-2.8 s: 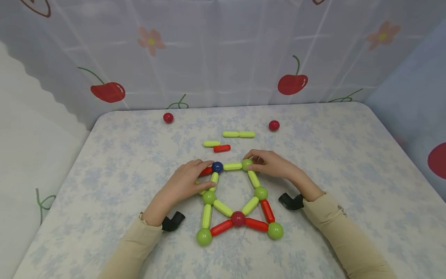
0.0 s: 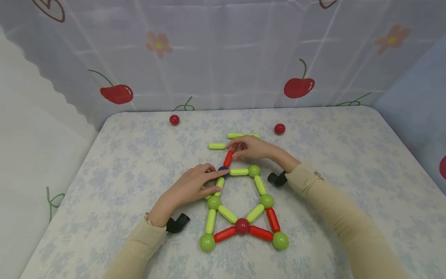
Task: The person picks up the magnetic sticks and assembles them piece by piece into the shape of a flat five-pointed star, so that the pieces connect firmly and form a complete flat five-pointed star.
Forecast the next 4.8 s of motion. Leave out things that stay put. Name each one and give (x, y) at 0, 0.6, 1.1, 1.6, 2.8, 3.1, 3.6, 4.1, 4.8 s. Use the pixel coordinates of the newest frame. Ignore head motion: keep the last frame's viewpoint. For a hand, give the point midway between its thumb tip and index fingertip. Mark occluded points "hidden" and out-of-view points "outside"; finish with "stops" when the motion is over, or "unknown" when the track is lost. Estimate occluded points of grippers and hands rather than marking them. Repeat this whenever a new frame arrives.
magnetic stick-and-ball star frame: (238, 206) (238, 206) (238, 206) (238, 206) (240, 211) stops
lime green magnetic stick: (252, 136) (250, 143) (256, 146) (250, 145) (245, 165) (246, 163) (245, 165) (246, 167) (247, 169)
lime green magnetic stick: (235, 136) (236, 140) (243, 144) (249, 156) (251, 152) stops
left hand: (226, 182) (224, 178) (224, 178) (224, 178) (225, 183) (225, 183) (225, 184) (214, 173) (183, 122)
right hand: (232, 151) (252, 145) (256, 147) (249, 146) (242, 163) (242, 159) (241, 162) (247, 165) (247, 170)

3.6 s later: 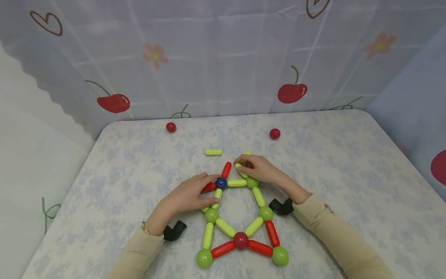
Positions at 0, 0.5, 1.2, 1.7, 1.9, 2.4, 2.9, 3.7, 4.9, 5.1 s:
magnetic stick-and-ball star frame: (237, 218) (239, 221) (238, 219) (238, 219) (238, 219) (238, 219) (238, 219) (239, 218) (230, 210) (225, 208)
red magnetic stick: (226, 170) (226, 170) (226, 170) (226, 170) (226, 170) (226, 170) (228, 175) (232, 173) (215, 176) (207, 177)
lime green magnetic stick: (241, 170) (242, 172) (243, 174) (243, 172) (244, 172) (244, 172) (244, 172) (244, 172) (229, 170) (221, 169)
red magnetic ball: (171, 127) (171, 127) (173, 128) (226, 151) (233, 158) (235, 160) (235, 160) (237, 160) (218, 160) (209, 161)
left hand: (222, 190) (211, 179) (179, 129) (229, 152) (237, 159) (240, 162) (238, 163) (240, 162) (223, 163) (214, 164)
right hand: (238, 167) (243, 171) (244, 175) (245, 176) (246, 175) (246, 175) (247, 176) (247, 175) (267, 228) (266, 227)

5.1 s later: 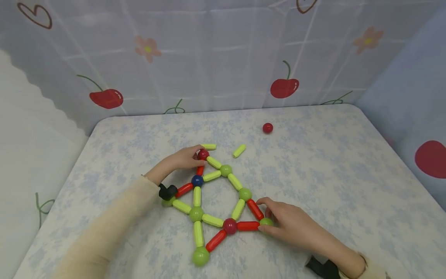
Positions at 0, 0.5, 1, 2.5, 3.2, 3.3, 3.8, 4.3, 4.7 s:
red magnetic stick: (201, 169) (191, 182) (186, 191) stops
lime green magnetic stick: (215, 163) (198, 169) (192, 173) stops
lime green magnetic stick: (239, 151) (239, 151) (239, 151) (222, 149) (213, 159) stops
red magnetic ball: (203, 154) (184, 168) hidden hidden hidden hidden hidden hidden hidden
left hand: (208, 158) (190, 171) (205, 174) (204, 179) (204, 179) (205, 179) (205, 179) (210, 170) (210, 170)
right hand: (259, 217) (269, 182) (259, 163) (228, 144) (217, 152) (217, 152) (217, 154) (253, 123) (212, 141)

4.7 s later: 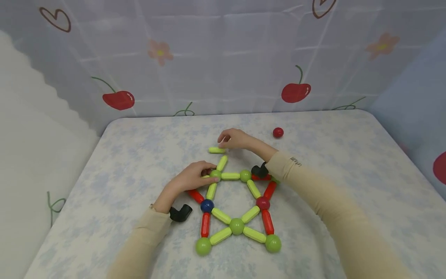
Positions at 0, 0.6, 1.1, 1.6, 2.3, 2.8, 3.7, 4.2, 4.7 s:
lime green magnetic stick: (217, 150) (221, 144) (235, 143) (238, 157) (239, 162) (236, 164) stops
right hand: (222, 145) (226, 146) (240, 139) (238, 148) (238, 158) (238, 165) (238, 166) (237, 166) (244, 154)

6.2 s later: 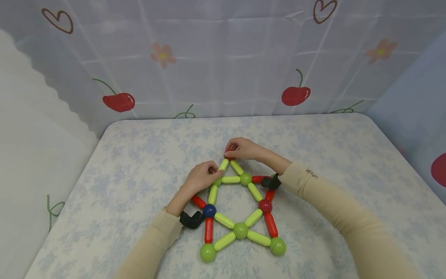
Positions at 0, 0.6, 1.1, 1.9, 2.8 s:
left hand: (223, 173) (225, 168) (221, 182) (215, 185) (207, 193)
right hand: (228, 154) (231, 157) (244, 183) (260, 187) (269, 197)

